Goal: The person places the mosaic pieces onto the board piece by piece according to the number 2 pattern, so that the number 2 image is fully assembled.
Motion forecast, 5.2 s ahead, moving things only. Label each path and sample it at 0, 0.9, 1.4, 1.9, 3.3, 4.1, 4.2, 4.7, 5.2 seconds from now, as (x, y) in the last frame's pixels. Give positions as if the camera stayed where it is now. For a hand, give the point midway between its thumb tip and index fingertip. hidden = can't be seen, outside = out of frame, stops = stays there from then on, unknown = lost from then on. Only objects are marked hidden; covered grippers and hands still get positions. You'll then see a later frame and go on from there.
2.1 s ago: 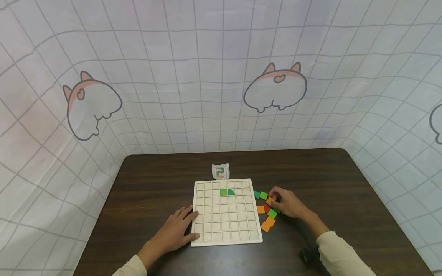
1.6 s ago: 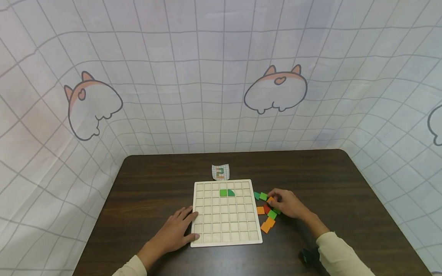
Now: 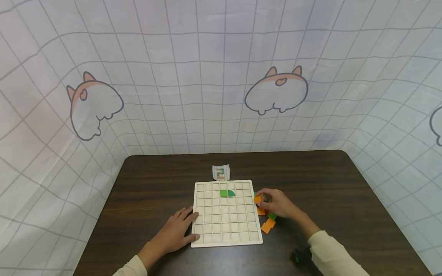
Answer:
orange square tile: (258, 199) (252, 200) (246, 198) (242, 198) (227, 197) (221, 196) (220, 196) (218, 195) (217, 192)
right hand: (255, 198) (249, 197) (244, 196) (240, 196) (227, 195) (220, 193) (220, 193) (218, 192) (217, 190)

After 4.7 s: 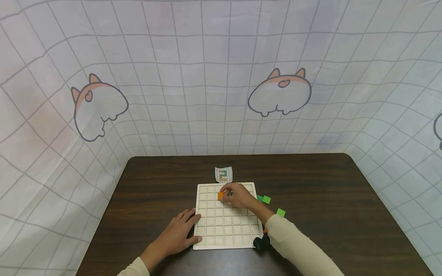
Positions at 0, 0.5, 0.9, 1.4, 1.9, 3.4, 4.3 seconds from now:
right hand: (220, 194) (219, 192) (219, 193) (219, 193) (218, 193) (241, 191) (263, 194)

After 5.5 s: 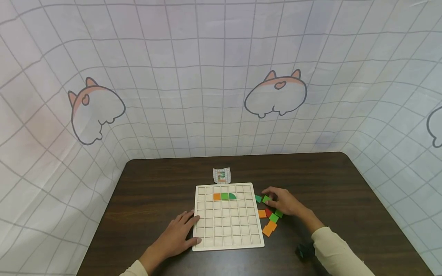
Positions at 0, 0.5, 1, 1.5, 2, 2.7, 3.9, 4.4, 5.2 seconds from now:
light green square tile: (266, 200) (268, 199) (263, 198) (259, 199) (254, 203) (248, 202) (237, 202) (235, 203) (233, 203)
right hand: (261, 196) (261, 196) (258, 196) (255, 198) (251, 200) (245, 199) (236, 200) (233, 201) (231, 201)

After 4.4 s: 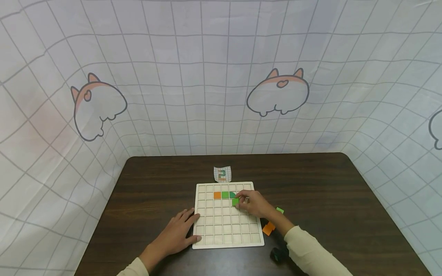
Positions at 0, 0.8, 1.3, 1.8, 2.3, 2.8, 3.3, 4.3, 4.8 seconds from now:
right hand: (234, 200) (231, 200) (232, 199) (233, 199) (249, 191) (261, 190) (258, 194) (255, 195) (255, 195)

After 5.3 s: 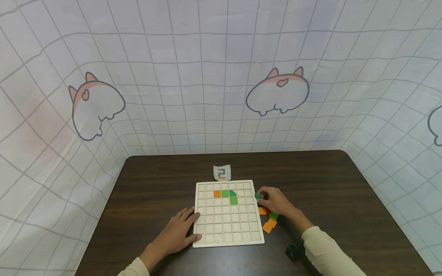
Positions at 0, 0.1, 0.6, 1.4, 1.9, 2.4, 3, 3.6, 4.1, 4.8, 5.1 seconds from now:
dark green quarter-circle tile: (258, 196) (258, 196) (258, 193) (249, 198) (245, 200) (241, 202) (238, 206) (235, 209) stops
right hand: (255, 195) (255, 195) (254, 193) (247, 196) (243, 197) (240, 199) (236, 203) (234, 205) stops

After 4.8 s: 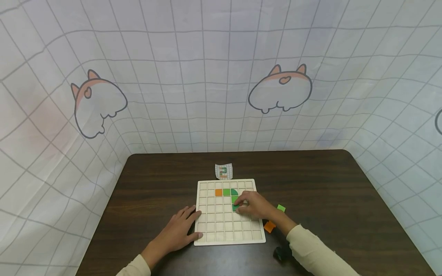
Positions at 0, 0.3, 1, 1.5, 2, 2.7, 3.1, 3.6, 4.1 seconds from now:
right hand: (234, 205) (234, 203) (259, 198) (276, 203) (276, 207) (276, 208) (276, 206) (276, 202) (274, 206)

